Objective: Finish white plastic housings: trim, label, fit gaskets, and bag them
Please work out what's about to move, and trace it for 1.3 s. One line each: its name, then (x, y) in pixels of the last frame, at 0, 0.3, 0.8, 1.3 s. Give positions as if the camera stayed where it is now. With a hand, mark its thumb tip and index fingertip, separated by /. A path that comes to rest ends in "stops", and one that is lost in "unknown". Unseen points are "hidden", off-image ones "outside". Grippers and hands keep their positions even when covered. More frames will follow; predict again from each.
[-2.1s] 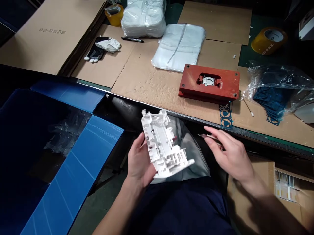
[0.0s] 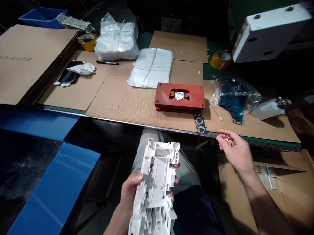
white plastic housing: (156, 188) (167, 159) (168, 155) (166, 161)
cream-handled trimming knife: (228, 140) (263, 128) outside outside
cotton swab: (216, 114) (214, 107) outside (307, 95)
left hand: (150, 176)/(170, 162) (172, 171)/(150, 141) (174, 159)/(153, 135) (166, 158)/(158, 145)
right hand: (218, 137)/(217, 134) (215, 111)/(212, 106) (313, 89)/(312, 90) (313, 93)/outside

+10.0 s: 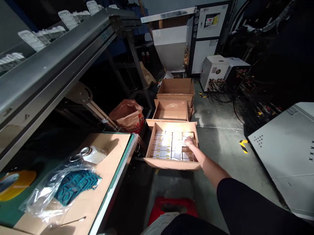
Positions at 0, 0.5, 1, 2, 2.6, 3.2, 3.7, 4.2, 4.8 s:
cream-handled trimming knife: hidden hidden (152, 215) outside outside outside outside outside outside
silver label plate with yellow strips: hidden hidden (137, 211) outside outside outside outside outside outside

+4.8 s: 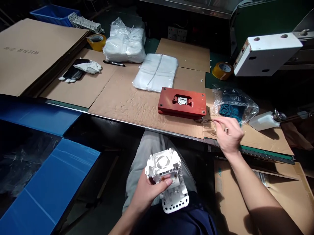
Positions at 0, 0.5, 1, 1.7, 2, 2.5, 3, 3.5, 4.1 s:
white plastic housing: (167, 179) (164, 167) (161, 169) (162, 169) (163, 169) (165, 169) (162, 166) (162, 165) (166, 168)
cream-handled trimming knife: (226, 131) (201, 184) (192, 178) (192, 178) (194, 177) (196, 177) (191, 186) (189, 188) (198, 198)
teal gasket: (205, 121) (177, 177) (166, 170) (167, 170) (169, 170) (170, 170) (172, 169) (174, 171) (171, 165)
left hand: (172, 177)/(166, 170) (169, 170)/(164, 164) (168, 173)/(164, 168) (170, 174)/(167, 167) (171, 173)/(168, 167) (172, 173)/(170, 167) (171, 171)/(168, 165) stops
right hand: (216, 121)/(214, 120) (184, 175)/(187, 156) (174, 172)/(178, 154) (174, 172)/(180, 154) (176, 172)/(181, 154) (178, 170)/(182, 154) (174, 178)/(182, 156) (174, 178)/(180, 159) (182, 181)/(171, 176)

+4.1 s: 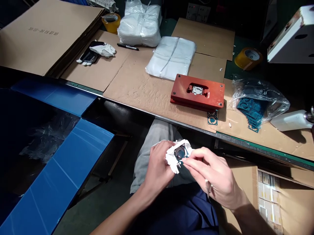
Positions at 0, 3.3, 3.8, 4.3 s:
cream-handled trimming knife: (209, 187) hidden hidden (188, 71)
clear plastic bag: hidden (162, 59) (168, 65) (169, 87)
right hand: (192, 169)/(181, 163) (157, 72)/(160, 71) (165, 64)/(168, 63) (166, 83)/(165, 82)

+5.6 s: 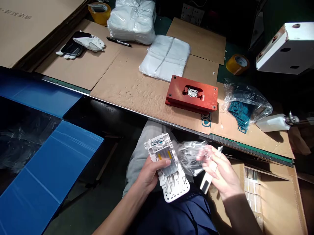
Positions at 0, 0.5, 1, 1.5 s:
cream-handled trimming knife: (211, 171) (213, 162) (220, 178) (199, 197)
silver label plate with yellow strips: (166, 161) (166, 165) (170, 165) (174, 165)
teal gasket: (158, 142) (168, 144) hidden hidden
clear plastic bag: (193, 157) (205, 150) (198, 151) (181, 150)
left hand: (171, 162)/(169, 153) (167, 167)/(164, 143) (174, 172)/(174, 153) (163, 146)/(166, 155)
right hand: (206, 150)/(204, 153) (207, 144)/(200, 145) (201, 174)/(195, 171) (178, 205)/(176, 172)

